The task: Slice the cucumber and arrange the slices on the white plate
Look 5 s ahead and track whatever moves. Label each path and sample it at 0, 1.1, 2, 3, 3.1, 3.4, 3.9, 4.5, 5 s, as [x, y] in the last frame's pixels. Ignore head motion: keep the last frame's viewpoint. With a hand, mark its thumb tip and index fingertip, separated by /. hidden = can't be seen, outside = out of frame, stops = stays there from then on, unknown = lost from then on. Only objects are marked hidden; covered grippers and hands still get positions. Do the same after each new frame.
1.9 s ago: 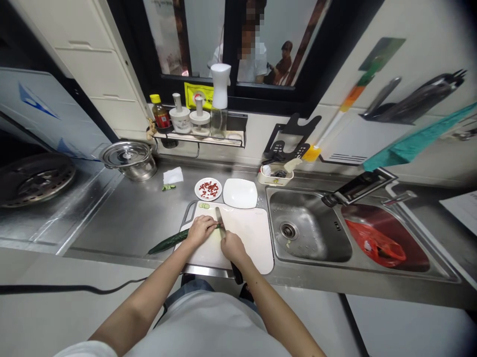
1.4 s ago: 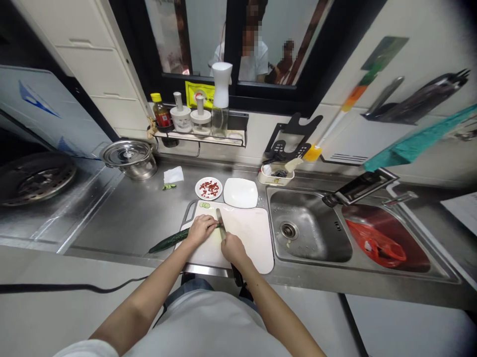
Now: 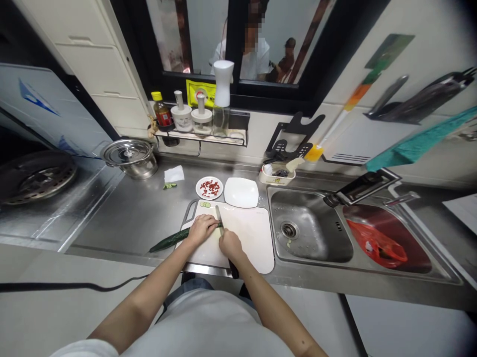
steel cleaver with black handle: [220, 222] [221, 225] [219, 219] [224, 236] [224, 237] [228, 235] [231, 233] [233, 242] [242, 234]
thin cucumber slice: hidden hidden hidden hidden hidden hidden [234, 229] [231, 231] [207, 207]
left hand: [217, 224]/[219, 223] [217, 224]/[219, 223] [217, 224]/[219, 224] [217, 225]/[219, 224] [217, 225]/[219, 224] [217, 224]/[219, 222] [222, 222]/[223, 216] [230, 229]/[231, 228] [208, 209]/[206, 209]
right hand: [225, 235]/[223, 233] [225, 241]/[223, 240] [222, 233]/[222, 231] [230, 254]/[228, 252] [231, 255]/[229, 253] [238, 253]/[235, 252] [244, 249]/[242, 236] [242, 253]/[240, 240] [252, 252]/[251, 249]

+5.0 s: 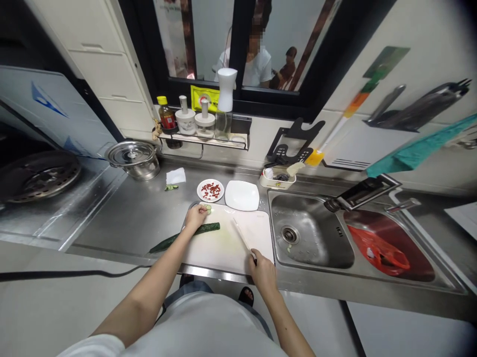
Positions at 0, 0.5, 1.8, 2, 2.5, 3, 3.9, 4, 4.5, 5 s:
steel cleaver with black handle: [241, 237] [248, 235] [245, 235] [245, 235] [245, 233] [232, 228] [223, 227] [223, 227] [222, 228] [224, 235]
left hand: [209, 211]/[207, 211] [209, 207]/[209, 206] [211, 207]/[210, 206] [210, 205]/[209, 206] [201, 205]/[201, 204] [214, 224]/[214, 224] [217, 226]/[218, 225] stops
right hand: [252, 256]/[251, 252] [254, 251]/[250, 258] [248, 251]/[249, 258] [248, 251]/[249, 258] [248, 250]/[245, 253] [237, 245]/[234, 247] [228, 241]/[227, 242] [228, 241]/[226, 242] [228, 244]/[226, 244] [231, 251]/[228, 251]

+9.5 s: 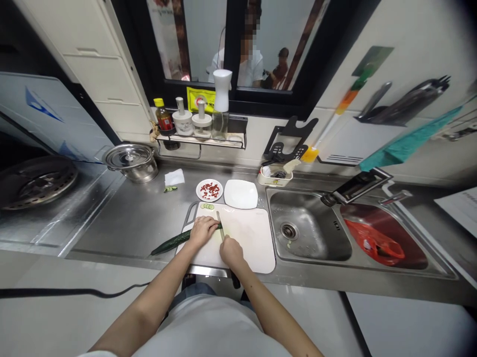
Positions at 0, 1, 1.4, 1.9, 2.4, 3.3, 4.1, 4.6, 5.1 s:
steel cleaver with black handle: [221, 226] [226, 241] [232, 233] [235, 238] [236, 237] [239, 237] [239, 237] [234, 236] [235, 226]
thin cucumber slice: hidden hidden [226, 225] [226, 226] [221, 217] [215, 207] stops
left hand: [218, 225]/[220, 224] [218, 224]/[220, 224] [214, 222]/[216, 220] [224, 224]/[224, 218] [220, 216]/[219, 216] [211, 205]/[212, 205] [213, 208]/[212, 208] [211, 217]/[211, 217] [210, 223]/[210, 223]
right hand: [227, 243]/[225, 242] [234, 257]/[231, 257] [245, 249]/[244, 245] [250, 250]/[247, 235] [255, 253]/[253, 240] [256, 253]/[254, 241] [254, 251]/[252, 242] [248, 249]/[247, 245] [244, 242]/[239, 244]

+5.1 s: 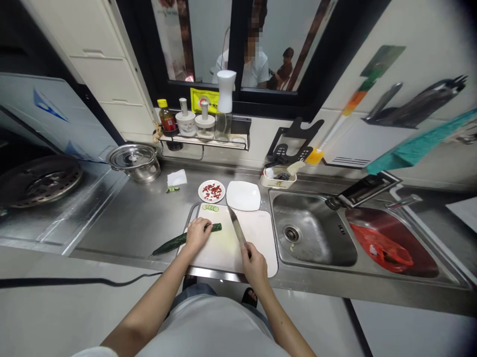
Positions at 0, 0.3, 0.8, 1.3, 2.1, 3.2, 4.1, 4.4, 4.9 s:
steel cleaver with black handle: [237, 228] [235, 223] [226, 225] [224, 224] [224, 225] [224, 232] stops
left hand: [211, 225]/[211, 225] [215, 226]/[215, 226] [219, 227]/[221, 226] stops
right hand: [246, 245]/[240, 247] [239, 241]/[236, 244] [231, 239]/[230, 240] [230, 240]/[228, 241] [230, 241]/[228, 240] [231, 248]/[229, 248] stops

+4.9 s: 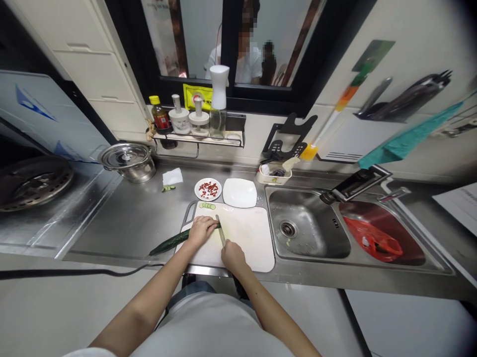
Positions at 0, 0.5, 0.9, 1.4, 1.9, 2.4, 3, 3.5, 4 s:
steel cleaver with black handle: [221, 230] [222, 235] [220, 228] [222, 238] [219, 225] [222, 235] [226, 244] [233, 233] [234, 236]
right hand: [227, 247]/[225, 246] [228, 250]/[226, 250] [226, 244]/[224, 244] [229, 254]/[227, 253] [225, 241]/[223, 240] [229, 251]/[226, 250] [235, 262]/[232, 263] [247, 250]/[246, 244] [250, 252]/[248, 236]

